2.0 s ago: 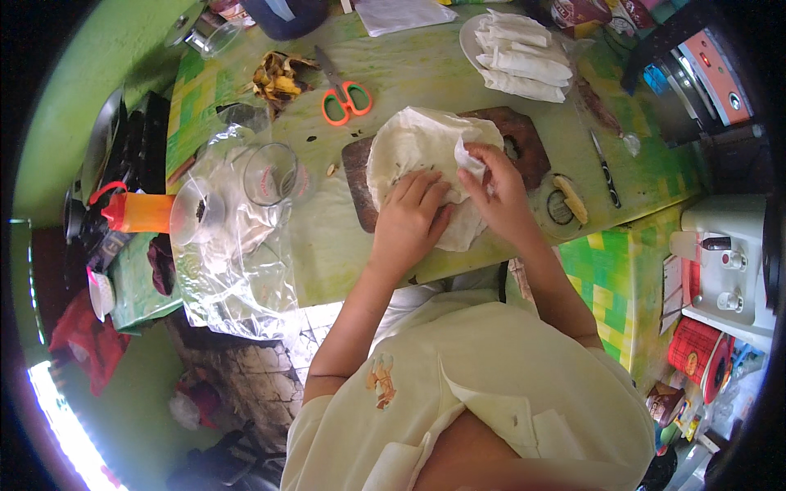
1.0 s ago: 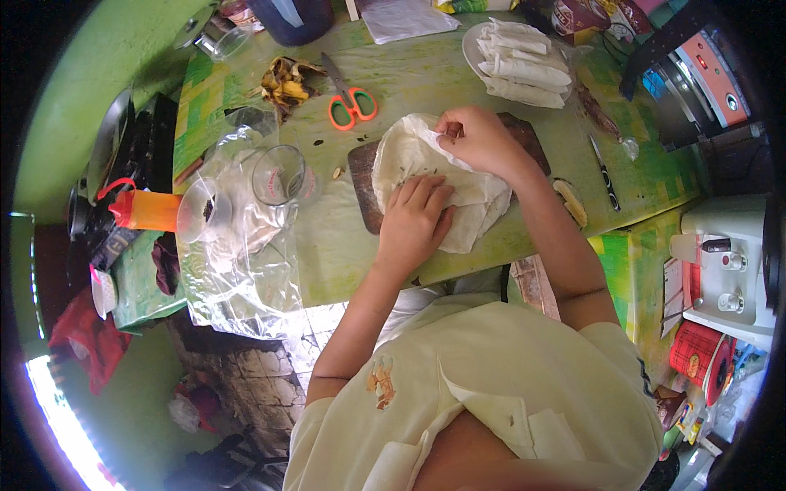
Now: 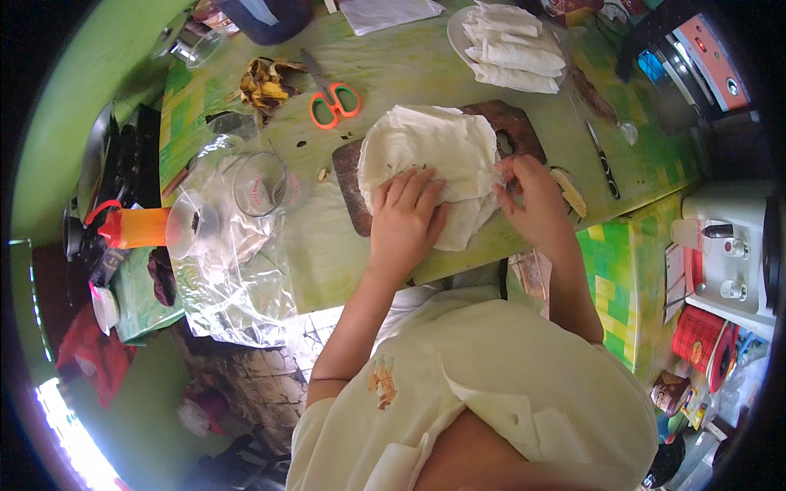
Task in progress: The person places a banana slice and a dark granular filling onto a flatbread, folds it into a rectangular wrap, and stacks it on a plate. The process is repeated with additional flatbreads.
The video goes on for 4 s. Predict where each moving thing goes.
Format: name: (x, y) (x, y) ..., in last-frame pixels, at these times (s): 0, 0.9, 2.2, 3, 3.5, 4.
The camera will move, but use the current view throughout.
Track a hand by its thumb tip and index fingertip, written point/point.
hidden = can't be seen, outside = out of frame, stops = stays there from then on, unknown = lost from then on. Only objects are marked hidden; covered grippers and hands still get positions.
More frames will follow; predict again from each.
white flatbread wrap: (427, 158) (429, 158) (418, 158) (419, 159) (423, 173) (416, 174)
left hand: (443, 207)/(440, 184) (433, 194)/(435, 181) (439, 202)/(438, 185) (440, 203)/(438, 182) (394, 221)/(391, 197) (373, 216)/(375, 201)
right hand: (503, 183)/(499, 166) (471, 210)/(475, 207) (450, 176)/(451, 161) (451, 175)/(454, 156) (459, 170)/(467, 150) (425, 215)/(423, 186)

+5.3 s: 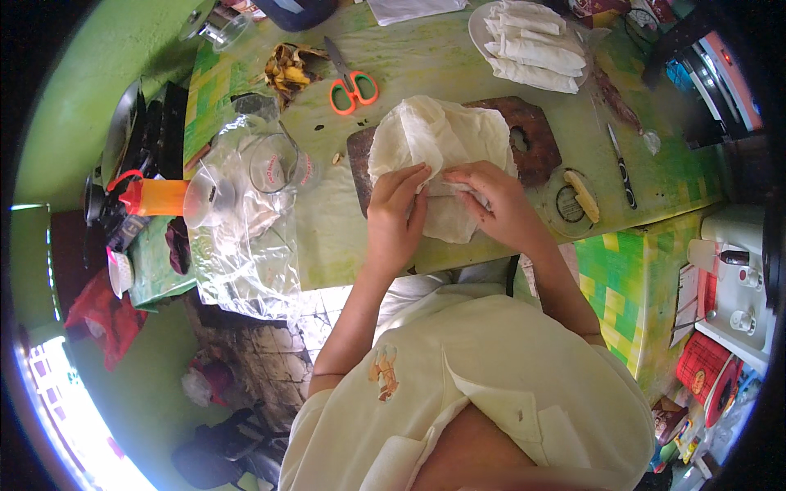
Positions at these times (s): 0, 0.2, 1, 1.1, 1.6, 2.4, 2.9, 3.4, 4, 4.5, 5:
left hand: (421, 193)/(426, 170) (422, 189)/(419, 167) (412, 197)/(396, 181) (411, 197)/(394, 180) (425, 197)/(412, 173) (432, 208)/(439, 185) (433, 208)/(438, 185) (428, 210)/(433, 190) (425, 196)/(430, 180) (425, 182)/(430, 173) (425, 194)/(430, 172)
right hand: (460, 193)/(450, 173) (478, 178)/(477, 167) (471, 201)/(454, 176) (467, 206)/(437, 182) (457, 206)/(434, 187) (477, 190)/(489, 172) (458, 200)/(454, 178) (455, 216)/(447, 190) (450, 200)/(453, 184) (449, 181)/(452, 165) (463, 190)/(458, 170)

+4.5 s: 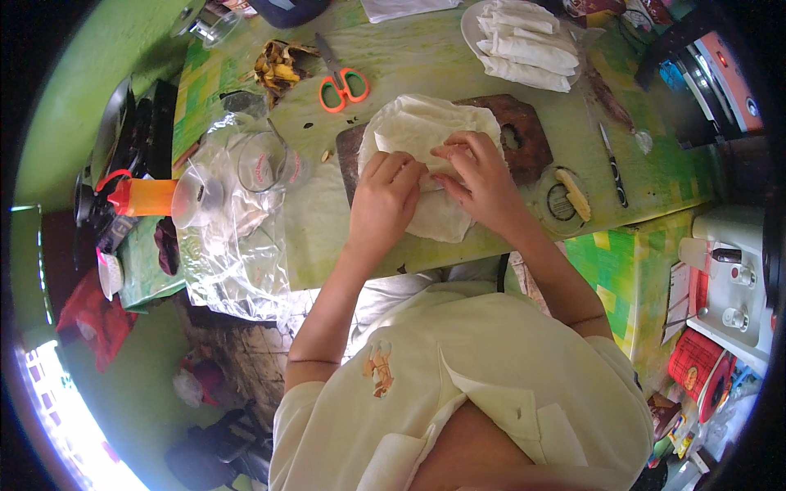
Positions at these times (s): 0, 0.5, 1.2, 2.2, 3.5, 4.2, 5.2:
clear glass mug: (265, 162) (265, 162) (265, 162) (265, 162) (269, 163) (323, 148) (359, 134)
metal fork: hidden hidden hidden hidden (281, 166) (358, 139) (420, 124)
left hand: (415, 180)/(420, 171) (415, 192)/(421, 170) (412, 177)/(414, 164) (415, 185)/(419, 165) (277, 194)/(265, 203) (328, 187)/(299, 208) (378, 178)/(347, 184)
right hand: (440, 179)/(443, 163) (454, 189)/(448, 169) (454, 172)/(453, 161) (457, 136)/(458, 126) (445, 191)/(437, 171) (425, 179)/(417, 140) (474, 108)/(452, 105)

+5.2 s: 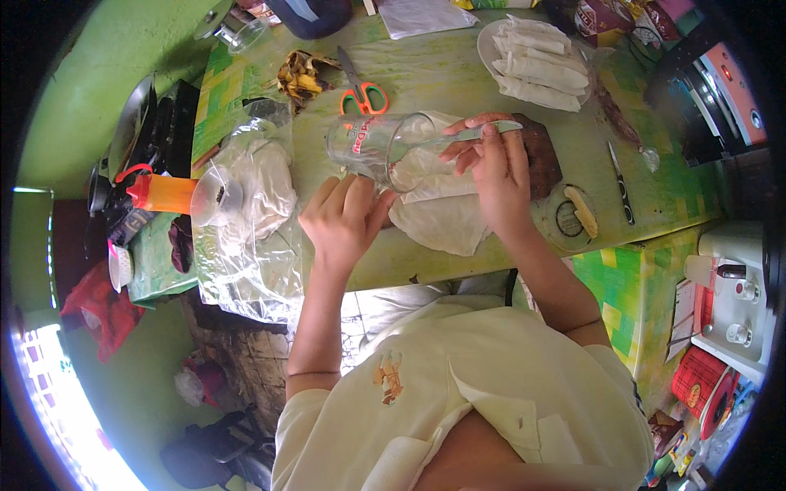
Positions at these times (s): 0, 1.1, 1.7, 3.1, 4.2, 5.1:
clear glass mug: (378, 147) (345, 147) (359, 149) (324, 151) (298, 163) (298, 162)
metal fork: (436, 140) (472, 145) (479, 141) (507, 151) (302, 143) (302, 143)
left hand: (394, 190)/(366, 194) (361, 182)/(335, 191) (380, 186)/(351, 197) (333, 184)/(310, 206) (315, 186)/(307, 208) (422, 205)/(425, 184)
right hand: (488, 126)/(467, 123) (515, 134)/(501, 131) (539, 147)/(521, 135) (547, 157)/(530, 148) (381, 192)/(376, 148) (475, 197)/(471, 180)

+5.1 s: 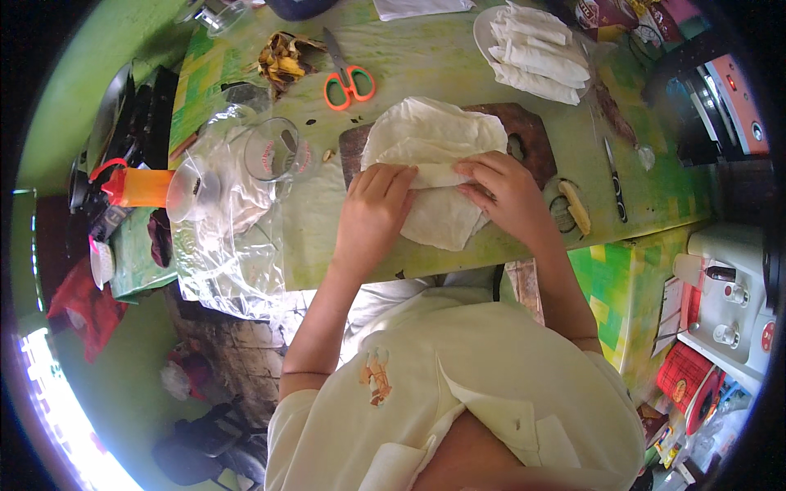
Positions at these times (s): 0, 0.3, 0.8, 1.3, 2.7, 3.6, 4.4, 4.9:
white flatbread wrap: (434, 174) (433, 171) (435, 160) (433, 156) (453, 127) (460, 124) (454, 129) (455, 132)
left hand: (409, 196)/(414, 174) (411, 188)/(410, 172) (411, 172)/(417, 159) (417, 167)/(415, 155) (442, 145)/(446, 124) (446, 145)/(451, 130) (440, 136)/(441, 131) (444, 141)/(444, 132)
right hand: (465, 189)/(462, 170) (458, 182)/(456, 162) (453, 168)/(448, 152) (446, 169)/(442, 153) (463, 137)/(473, 133) (460, 143)/(466, 129) (467, 146)/(482, 128) (467, 137)/(473, 129)

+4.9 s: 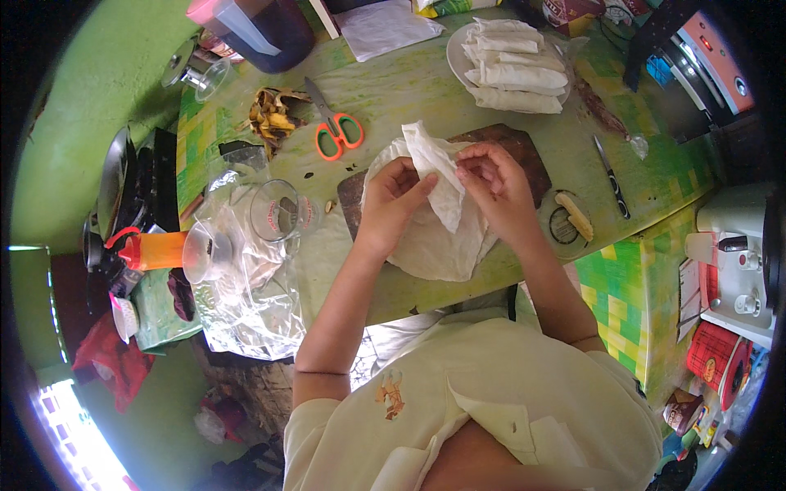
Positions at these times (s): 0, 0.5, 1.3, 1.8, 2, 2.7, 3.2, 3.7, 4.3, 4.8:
white flatbread wrap: (436, 176) (448, 188) (442, 180) (455, 182) (485, 173) (493, 196) (522, 213) (526, 90) (507, 65) (509, 68)
left hand: (434, 177)/(433, 167) (445, 192)/(443, 178) (442, 187)/(441, 172) (441, 192)/(447, 172) (435, 182)/(441, 164) (479, 224)/(479, 208) (502, 245)/(504, 214) (489, 97)/(501, 75) (475, 72)/(487, 56) (491, 93)/(505, 62)
right hand: (454, 170)/(460, 160) (451, 160)/(454, 149) (443, 179)/(446, 157) (459, 176)/(454, 163) (485, 160)/(475, 149) (526, 170)/(531, 122) (547, 213)/(537, 196) (552, 102)/(554, 84) (530, 78)/(526, 62) (527, 91)/(515, 64)

